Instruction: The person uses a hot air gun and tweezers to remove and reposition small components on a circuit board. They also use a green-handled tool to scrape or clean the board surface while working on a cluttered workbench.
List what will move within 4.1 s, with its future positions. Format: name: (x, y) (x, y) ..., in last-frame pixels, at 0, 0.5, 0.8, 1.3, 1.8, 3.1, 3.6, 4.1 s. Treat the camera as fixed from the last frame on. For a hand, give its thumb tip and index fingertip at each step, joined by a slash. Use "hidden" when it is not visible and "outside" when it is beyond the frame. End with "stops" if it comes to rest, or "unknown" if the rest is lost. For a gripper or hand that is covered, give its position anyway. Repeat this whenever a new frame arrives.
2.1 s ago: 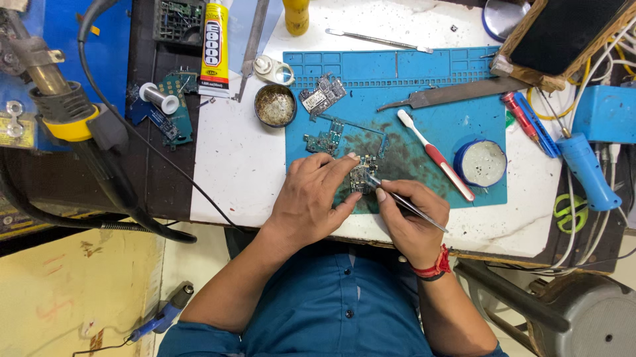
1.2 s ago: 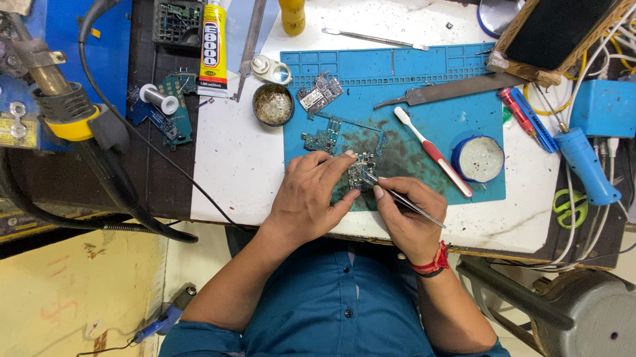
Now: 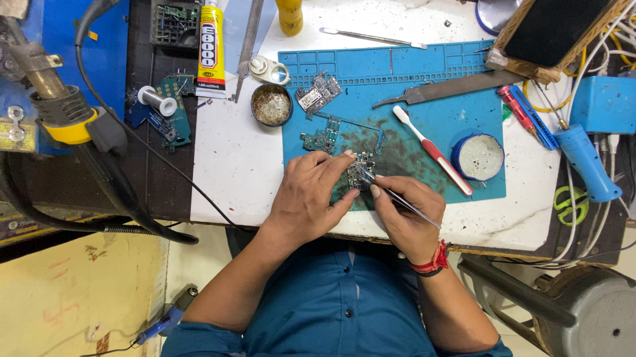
metal tweezers: (402, 200) (410, 196) (414, 195) (400, 224) (402, 190) (388, 235) (400, 248) (410, 211)
black hot air gun with yellow collar: (73, 131) (73, 131) (73, 131) (73, 131) (73, 131) (399, 183) (278, 192) (294, 165)
left hand: (356, 194)/(352, 155) (353, 195)/(357, 155) (360, 200)/(343, 156) (345, 228)/(341, 224) (136, 208)/(71, 211) (362, 306)/(350, 285) (212, 243)/(224, 214) (308, 149)/(291, 155)
right hand: (377, 189)/(378, 179) (388, 185)/(392, 172) (397, 187)/(402, 173) (373, 224)/(376, 219) (376, 195)/(388, 181) (355, 225)/(376, 218) (402, 270)/(390, 230) (398, 210)/(407, 192)

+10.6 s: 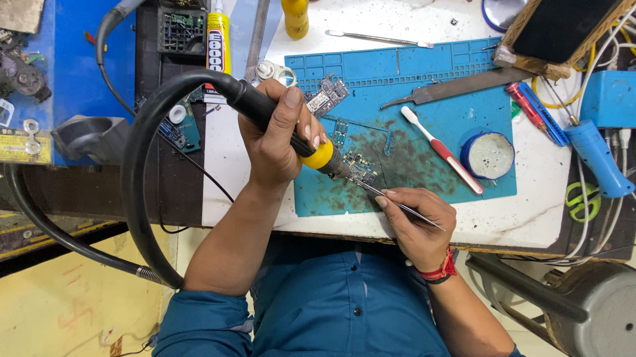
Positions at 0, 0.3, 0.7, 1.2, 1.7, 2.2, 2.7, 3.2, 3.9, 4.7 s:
metal tweezers: (399, 204) (399, 204) (399, 204) (399, 203) (398, 204) (398, 204) (396, 203) (396, 203) (407, 202) (436, 203)
black hot air gun with yellow collar: (308, 149) (307, 149) (308, 150) (308, 149) (309, 148) (309, 148) (308, 149) (308, 149) (307, 149) (215, 240)
left hand: (293, 93)/(291, 112) (293, 94)/(291, 111) (294, 94)/(292, 113) (294, 93)/(292, 111) (295, 92)/(293, 111) (293, 94)/(292, 112) (293, 93)/(292, 111) (292, 94)/(291, 111) (286, 93)/(286, 109) (72, 274)/(148, 248)

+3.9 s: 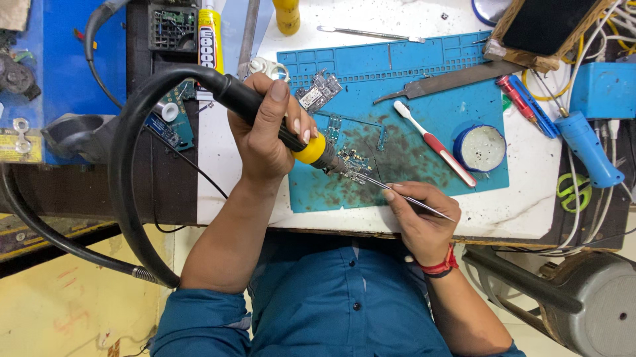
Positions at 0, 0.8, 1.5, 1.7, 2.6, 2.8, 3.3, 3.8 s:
metal tweezers: (403, 196) (432, 196) (434, 199) (428, 196) (425, 196) (427, 197) (431, 199) (406, 236)
black hot air gun with yellow collar: (301, 144) (210, 237) (18, 136) (69, 127) (74, 145) stops
left hand: (279, 88)/(279, 104) (66, 275)/(142, 247) outside/(61, 173) (60, 196)/(57, 149) (258, 219)/(253, 205) (335, 193)/(344, 147) (352, 189)/(327, 166) (372, 234)/(389, 217)
right hand: (391, 194)/(396, 186) (416, 193)/(423, 184) (418, 197)/(427, 187) (415, 194)/(424, 184) (409, 194)/(418, 184) (412, 193)/(421, 183) (415, 196)/(424, 185) (391, 226)/(402, 219)

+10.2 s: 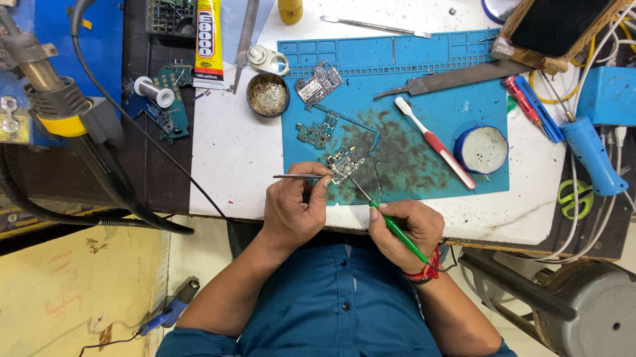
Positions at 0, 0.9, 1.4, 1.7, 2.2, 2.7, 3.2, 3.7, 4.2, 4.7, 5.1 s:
green-handled soldering tool: (392, 225) (391, 226) (391, 225) (392, 226) (392, 225) (391, 226) (391, 225) (393, 226) (390, 225) (391, 223) (420, 224)
right hand: (374, 210)/(383, 208) (374, 210)/(383, 208) (375, 211)/(385, 209) (375, 211)/(384, 209) (374, 210)/(384, 209) (374, 211)/(384, 209) (374, 210)/(383, 209) (376, 209)/(385, 208) (373, 210)/(383, 210) (373, 210)/(383, 208) (405, 207)/(413, 204)

